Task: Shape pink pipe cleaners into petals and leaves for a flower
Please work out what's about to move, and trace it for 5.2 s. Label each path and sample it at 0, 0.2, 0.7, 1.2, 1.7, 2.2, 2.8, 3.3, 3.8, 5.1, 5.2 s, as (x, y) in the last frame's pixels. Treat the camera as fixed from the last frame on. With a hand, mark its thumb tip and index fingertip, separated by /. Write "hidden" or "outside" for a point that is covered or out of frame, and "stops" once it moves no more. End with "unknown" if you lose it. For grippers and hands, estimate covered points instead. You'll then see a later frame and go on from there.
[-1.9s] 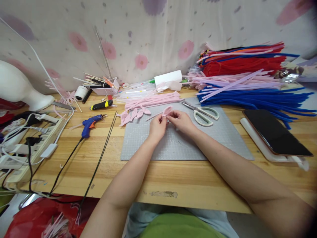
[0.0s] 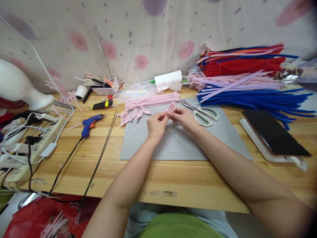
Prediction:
left hand: (168, 115)/(169, 112) (170, 116)/(170, 114) (166, 116)/(166, 116) (167, 117)/(168, 116) (172, 117)/(172, 116) (174, 117)/(173, 116) (167, 117)/(168, 119) (167, 120)/(166, 123) (167, 119)/(167, 122) (170, 116)/(169, 114) (169, 115)/(168, 113)

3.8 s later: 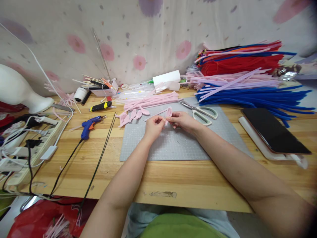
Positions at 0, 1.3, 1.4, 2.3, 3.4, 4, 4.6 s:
left hand: (166, 119)/(165, 122) (169, 116)/(167, 114) (168, 115)/(167, 114) (170, 117)/(170, 119) stops
right hand: (165, 119)/(167, 121) (166, 111)/(172, 114) (165, 112)/(171, 114) (166, 112)/(170, 116) (165, 112)/(169, 116) (165, 114)/(169, 116) (167, 112)/(171, 115)

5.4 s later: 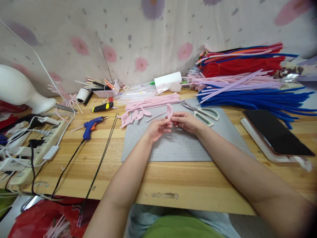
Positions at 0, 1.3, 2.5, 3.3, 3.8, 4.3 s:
pink pipe cleaner petal: (169, 112) (170, 111) (170, 111) (169, 116) (165, 119) (167, 118)
right hand: (171, 119)/(169, 120) (169, 118)/(168, 120) (169, 118)/(170, 120) (168, 116)/(169, 119) stops

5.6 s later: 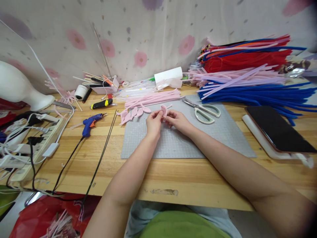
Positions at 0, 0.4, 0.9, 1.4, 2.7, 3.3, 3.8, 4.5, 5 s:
left hand: (164, 111)/(163, 112) (162, 114)/(161, 116) (162, 113)/(160, 116) (166, 115)/(163, 118) (167, 115)/(165, 117) (163, 114)/(161, 116) (163, 113)/(162, 116) (167, 116)/(165, 119) (166, 112)/(165, 114)
right hand: (162, 116)/(164, 117) (162, 118)/(167, 122) (163, 117)/(165, 121) (165, 116)/(166, 121) (165, 115)/(167, 119) (164, 118)/(167, 122) (164, 117)/(168, 122) (167, 114)/(169, 117) (166, 113)/(167, 116)

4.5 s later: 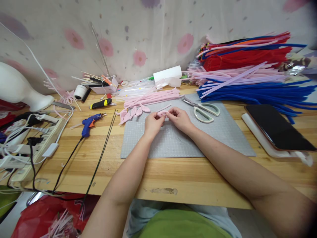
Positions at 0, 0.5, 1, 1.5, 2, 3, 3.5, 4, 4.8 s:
left hand: (166, 115)/(164, 118) (165, 112)/(164, 113) (166, 113)/(165, 115) (166, 112)/(166, 114) (165, 114)/(165, 116) (165, 111)/(165, 111) (164, 111)/(162, 111) (166, 112)/(163, 106) (164, 110)/(164, 110)

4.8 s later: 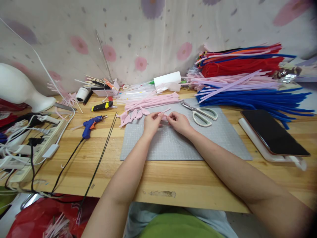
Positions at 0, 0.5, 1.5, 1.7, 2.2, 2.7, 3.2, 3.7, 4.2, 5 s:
left hand: (163, 113)/(163, 114) (163, 112)/(164, 113) (164, 113)/(163, 117) (165, 113)/(164, 115) (161, 109)/(162, 115) (163, 113)/(164, 116) (167, 115)/(167, 118) (166, 117)/(165, 119) (165, 114)/(164, 118) (124, 115)/(126, 112)
right hand: (166, 117)/(168, 120) (166, 119)/(169, 121) (163, 119)/(166, 122) (164, 118)/(167, 122) (163, 119)/(166, 122) (162, 119)/(167, 125) (163, 120)/(167, 124) (162, 122)/(166, 126) (161, 119)/(162, 123) (163, 122)/(164, 123)

